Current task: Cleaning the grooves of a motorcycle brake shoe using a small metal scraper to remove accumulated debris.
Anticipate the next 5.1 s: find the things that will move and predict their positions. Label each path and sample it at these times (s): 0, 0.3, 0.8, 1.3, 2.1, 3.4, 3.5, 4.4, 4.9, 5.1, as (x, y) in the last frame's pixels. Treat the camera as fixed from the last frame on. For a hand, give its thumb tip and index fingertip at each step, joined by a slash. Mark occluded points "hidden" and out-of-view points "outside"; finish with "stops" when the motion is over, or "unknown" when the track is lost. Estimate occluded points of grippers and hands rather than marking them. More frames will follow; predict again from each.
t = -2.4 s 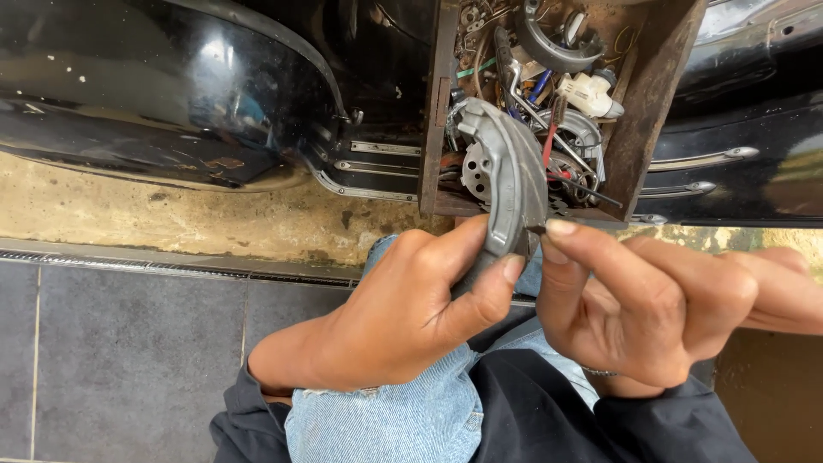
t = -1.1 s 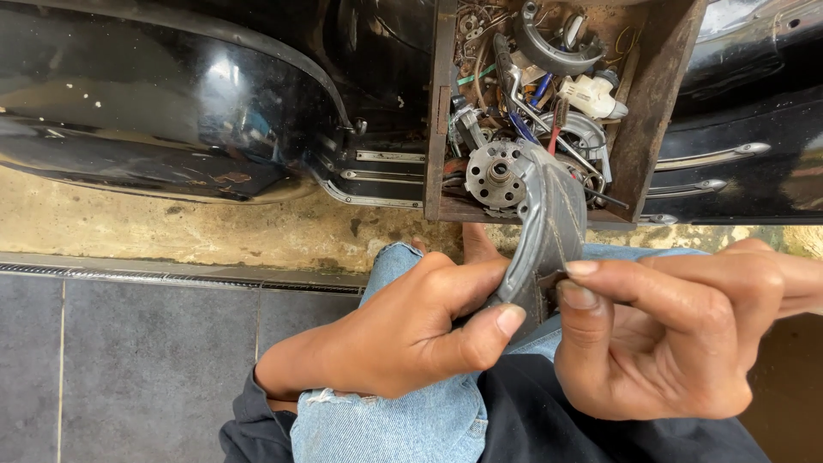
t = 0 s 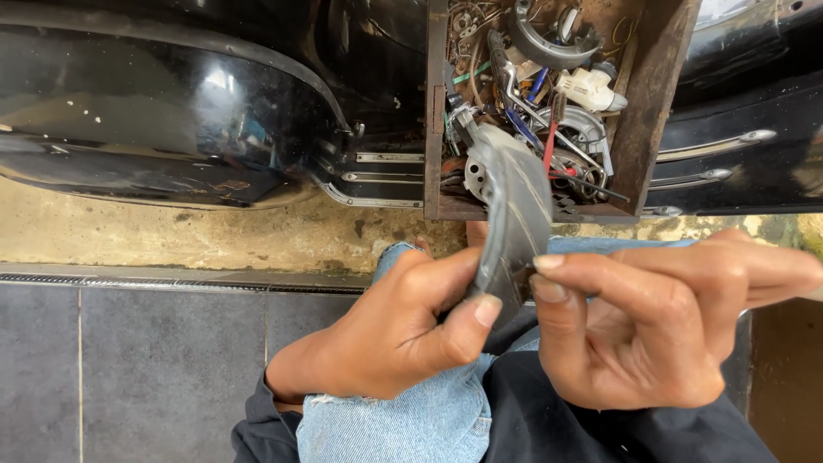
gray grooved brake shoe: (514, 216) (508, 208) (497, 207) (492, 190) (481, 180) (480, 190) (478, 198) (561, 266) (562, 273) (561, 273)
small flat metal scraper blade: (527, 274) (528, 277) (524, 276) (528, 248) (514, 242) hidden hidden (644, 255) (647, 246) (650, 244)
left hand: (485, 308)/(494, 312) (485, 302)/(498, 300) (483, 302)/(494, 291) (482, 283)/(499, 268) (479, 284)/(500, 246) (476, 274)/(486, 284) (469, 274)/(492, 276) (500, 344)/(496, 358) (500, 353)/(488, 367) (497, 356)/(489, 368)
right hand: (552, 259)/(559, 266) (550, 263)/(553, 269) (547, 263)/(551, 270) (542, 241)/(545, 248) (542, 219)/(550, 232) (524, 233)/(518, 244) (514, 246)/(511, 254) (611, 245)/(616, 244) (619, 235)/(625, 233) (623, 234)/(630, 230)

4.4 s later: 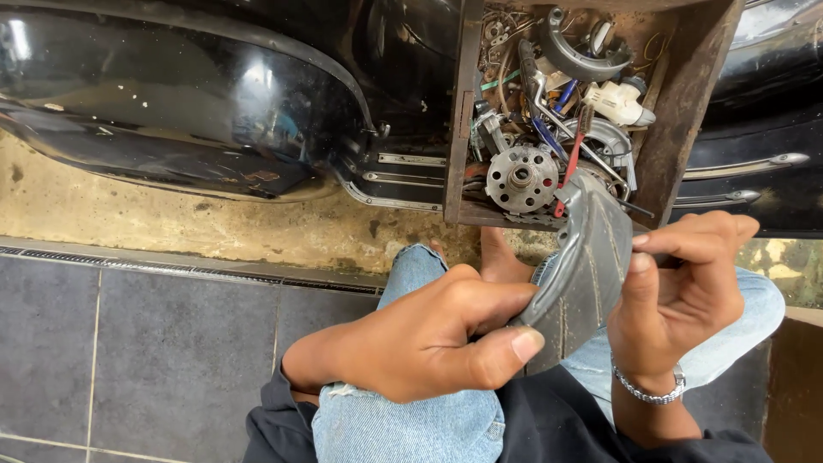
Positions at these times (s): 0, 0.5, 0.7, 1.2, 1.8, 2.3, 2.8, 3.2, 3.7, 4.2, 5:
gray grooved brake shoe: (585, 270) (586, 277) (584, 278) (586, 279) (569, 320) (557, 316) (533, 294) (534, 294) (558, 298) (530, 302) (546, 181)
small flat metal scraper blade: (666, 261) (669, 252) (672, 250) (673, 258) (684, 276) (647, 285) (757, 261) (759, 281) (687, 246) (632, 218) (594, 275)
left hand: (520, 346)/(515, 360) (520, 355)/(507, 369) (518, 357)/(507, 369) (517, 357)/(504, 370) (516, 332)/(517, 369) (504, 328)/(510, 363) (478, 315)/(505, 335) (473, 316)/(504, 323) (498, 330)/(498, 357) (447, 187)/(532, 361) (482, 133)/(553, 177)
right hand: (632, 250)/(638, 249) (640, 240)/(646, 238) (644, 240)/(651, 235) (651, 250)/(654, 244) (586, 301)/(586, 300) (580, 354)/(630, 261) (718, 277)/(680, 257) (733, 301)/(628, 286) (727, 238)/(644, 250) (619, 241)/(579, 253) (581, 297)/(555, 245)

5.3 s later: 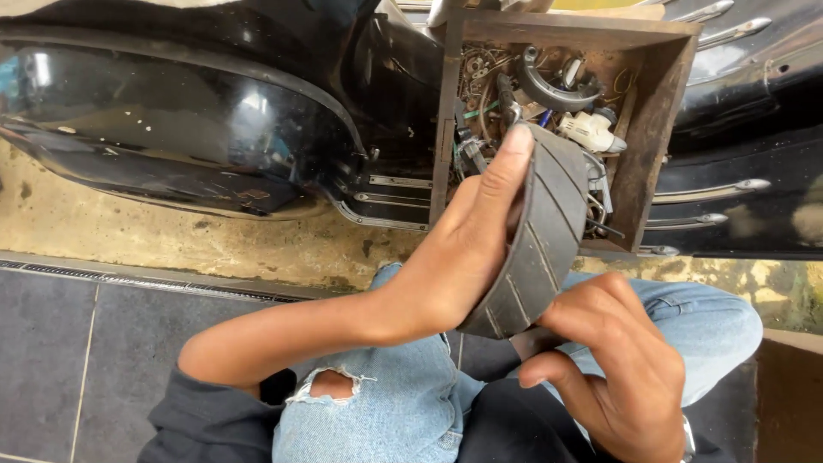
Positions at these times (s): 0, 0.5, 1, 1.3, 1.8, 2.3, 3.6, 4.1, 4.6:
gray grooved brake shoe: (545, 229) (544, 237) (540, 205) (530, 217) (530, 207) (521, 226) (516, 231) (519, 228) (546, 262)
small flat metal scraper blade: (540, 341) (574, 324) (565, 339) (567, 341) (553, 325) (551, 322) (530, 305) (534, 306) (559, 341)
left hand: (507, 141)/(546, 226) (509, 188)/(533, 261) (539, 227)/(549, 245) (536, 241)/(555, 247) (529, 223)/(535, 258) (468, 193)/(518, 236) (473, 195)/(506, 250) (478, 191)/(508, 251) (519, 213)/(525, 284)
right hand: (504, 371)/(537, 315) (552, 340)/(589, 309) (551, 353)/(573, 333) (554, 345)/(571, 333) (534, 330)/(558, 319) (535, 324)/(554, 318) (511, 313)/(530, 305) (523, 314)/(536, 307) (546, 349)/(564, 330)

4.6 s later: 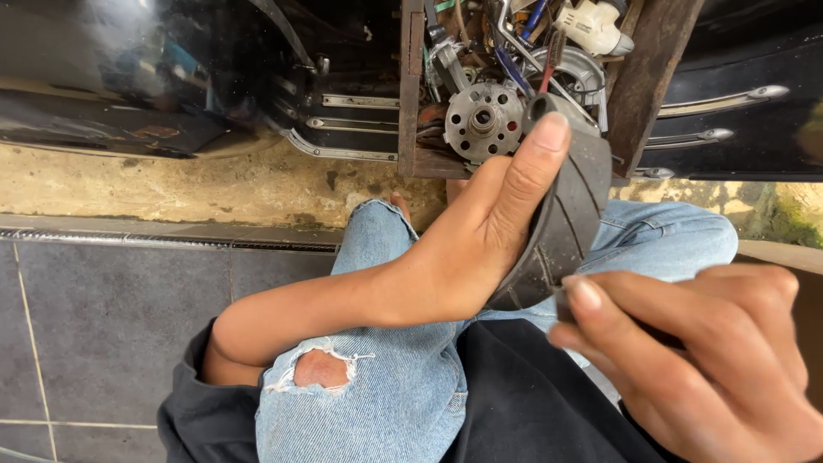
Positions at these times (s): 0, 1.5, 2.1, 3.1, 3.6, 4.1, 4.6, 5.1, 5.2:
gray grooved brake shoe: (570, 212) (561, 186) (542, 168) (552, 199) (542, 197) (551, 193) (558, 205) (572, 217) (573, 215)
small flat metal scraper blade: (566, 305) (559, 294) (537, 271) (540, 279) (531, 276) (566, 261) (533, 267) (526, 272) (530, 286)
left hand: (542, 142)/(534, 239) (528, 136)/(521, 224) (499, 124)/(513, 211) (527, 135)/(525, 228) (515, 129)/(516, 226) (525, 136)/(521, 219) (537, 146)/(525, 237) (559, 157)/(534, 248) (557, 150)/(547, 242)
right hand: (548, 312)/(574, 293) (574, 287)/(582, 300) (545, 258)/(551, 295) (546, 281)/(554, 289) (544, 281)/(551, 285) (551, 266)/(549, 269) (565, 280)/(553, 272) (559, 280)/(549, 276) (560, 296)/(550, 291)

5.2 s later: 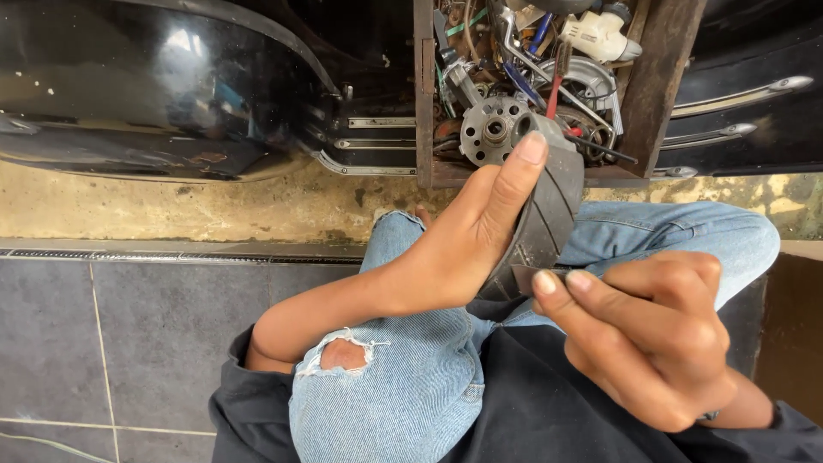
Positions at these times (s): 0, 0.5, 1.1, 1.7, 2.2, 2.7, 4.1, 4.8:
gray grooved brake shoe: (550, 206) (547, 198) (559, 169) (555, 185) (537, 171) (529, 186) stops
small flat metal scraper blade: (526, 279) (612, 289) (625, 254) (584, 206) hidden hidden (520, 212) hidden
left hand: (527, 149)/(533, 233) (522, 124)/(537, 202) (530, 118)/(511, 216) (533, 119)/(562, 201) (517, 128)/(549, 201) (510, 150)/(523, 222) (498, 144)/(495, 208) (507, 149)/(491, 217)
right hand: (556, 287)/(543, 281) (630, 294)/(624, 271) (640, 235)/(650, 232) (577, 193)/(605, 190) (564, 211)/(580, 195) (562, 226)/(572, 208) (540, 186)/(541, 211) (526, 184)/(534, 202)

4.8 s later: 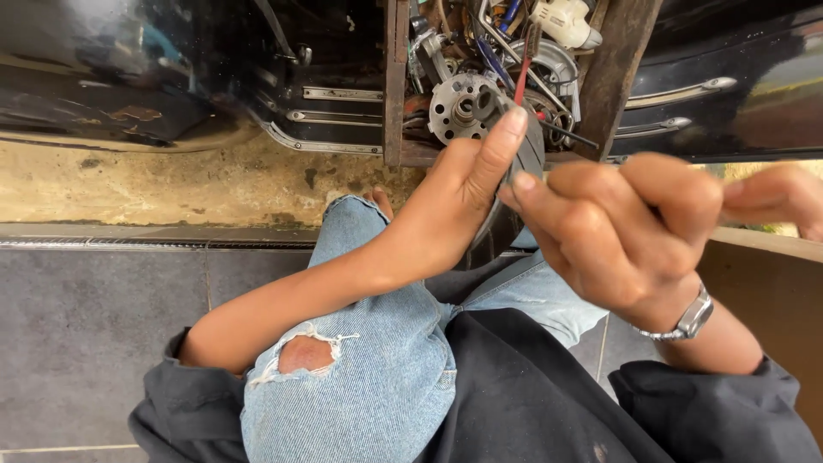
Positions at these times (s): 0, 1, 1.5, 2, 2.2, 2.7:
gray grooved brake shoe: (522, 165) (525, 176) (518, 173) (514, 162) (494, 158) (495, 161)
small flat metal scraper blade: hidden hidden hidden hidden (506, 205) (521, 219)
left hand: (508, 123)/(482, 201) (516, 128)/(489, 215) (498, 120)/(481, 201) (475, 107)/(492, 176) (457, 106)/(475, 178) (457, 105)/(453, 194)
right hand: (520, 165)/(529, 184) (523, 175)/(551, 197) (524, 180)/(556, 208) (519, 174)/(535, 190) (514, 188)/(526, 203) (511, 192)/(538, 210)

